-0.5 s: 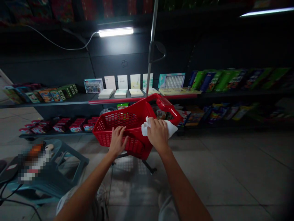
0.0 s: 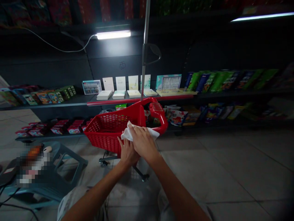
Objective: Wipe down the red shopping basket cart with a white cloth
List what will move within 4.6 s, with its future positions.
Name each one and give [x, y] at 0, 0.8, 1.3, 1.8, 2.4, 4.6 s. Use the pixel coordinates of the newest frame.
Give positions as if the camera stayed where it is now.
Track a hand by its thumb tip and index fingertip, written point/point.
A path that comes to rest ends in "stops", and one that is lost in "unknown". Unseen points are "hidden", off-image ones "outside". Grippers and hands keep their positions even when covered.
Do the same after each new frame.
red shopping basket cart: [124, 126] [115, 129] [115, 129] [119, 129] [122, 128] [122, 127]
white cloth: [137, 133] [131, 132] [130, 123] [149, 106] [149, 116] [124, 144]
left hand: [138, 147]/[133, 135] [131, 151]/[117, 136] [126, 151]/[111, 135] [121, 153]/[105, 136] [119, 151]/[105, 133] [118, 129]/[122, 130]
right hand: [132, 136]/[128, 125] [132, 131]/[127, 130] [131, 116]/[129, 118] [153, 103]/[150, 102] [156, 122]/[151, 116] [121, 141]/[123, 142]

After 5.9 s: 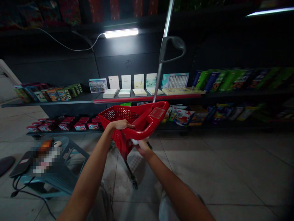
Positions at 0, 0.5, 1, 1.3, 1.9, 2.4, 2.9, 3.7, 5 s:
red shopping basket cart: hidden hidden [131, 127] [133, 128] [132, 130] [126, 134] [125, 134] [123, 133] [130, 129]
white cloth: [136, 142] [165, 112] [158, 112] [160, 114] [154, 116] [146, 126] [177, 77] [142, 117] [124, 122]
right hand: [134, 134]/[135, 135] [166, 121]/[163, 113] [167, 113]/[163, 112] [170, 114]/[166, 115] [165, 117]/[163, 117] [155, 127]/[156, 129] [177, 80]/[169, 75] [140, 118]/[138, 119] [123, 126]/[123, 127]

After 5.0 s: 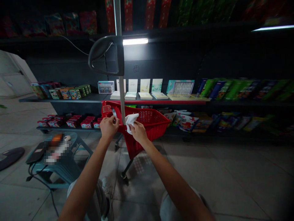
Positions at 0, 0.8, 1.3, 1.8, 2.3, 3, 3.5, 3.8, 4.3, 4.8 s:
red shopping basket cart: [137, 128] [138, 125] [135, 124] [136, 124] [135, 123] [135, 124] [135, 122] stops
white cloth: [131, 121] [162, 124] [154, 120] [134, 123] [155, 124] [160, 122] [133, 121] [141, 120] [132, 123] [122, 126]
left hand: [115, 118]/[115, 122] [108, 113]/[109, 115] [123, 126]/[118, 122] [122, 127]/[119, 126] [122, 126]/[119, 125] [121, 126]/[118, 124] [122, 124]/[119, 123] stops
right hand: [130, 125]/[130, 126] [161, 125]/[162, 125] [151, 121]/[151, 119] [137, 128]/[134, 121] [159, 129]/[156, 124] [160, 127]/[161, 123] [137, 126]/[134, 121] [144, 125]/[142, 120] unknown

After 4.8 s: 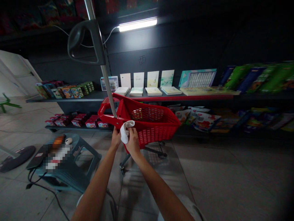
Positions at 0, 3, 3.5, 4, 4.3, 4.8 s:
white cloth: [126, 130] [126, 135] [124, 156] [157, 143] [183, 132] [180, 130]
right hand: [126, 137]/[125, 129] [124, 142]/[123, 137] [127, 154]/[125, 155] [164, 142]/[161, 139] [178, 138]/[182, 135] unknown

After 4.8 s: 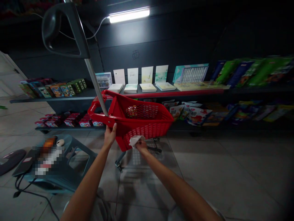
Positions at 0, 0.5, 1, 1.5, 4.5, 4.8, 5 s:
red shopping basket cart: [135, 121] [133, 121] [132, 122] [125, 123] hidden [137, 134] [138, 134]
white cloth: [173, 126] [169, 124] [157, 121] [151, 127] [141, 163] [132, 163] [148, 163]
left hand: [115, 124]/[112, 120] [116, 124]/[113, 122] [114, 124]/[110, 121] [105, 126]/[97, 126] unknown

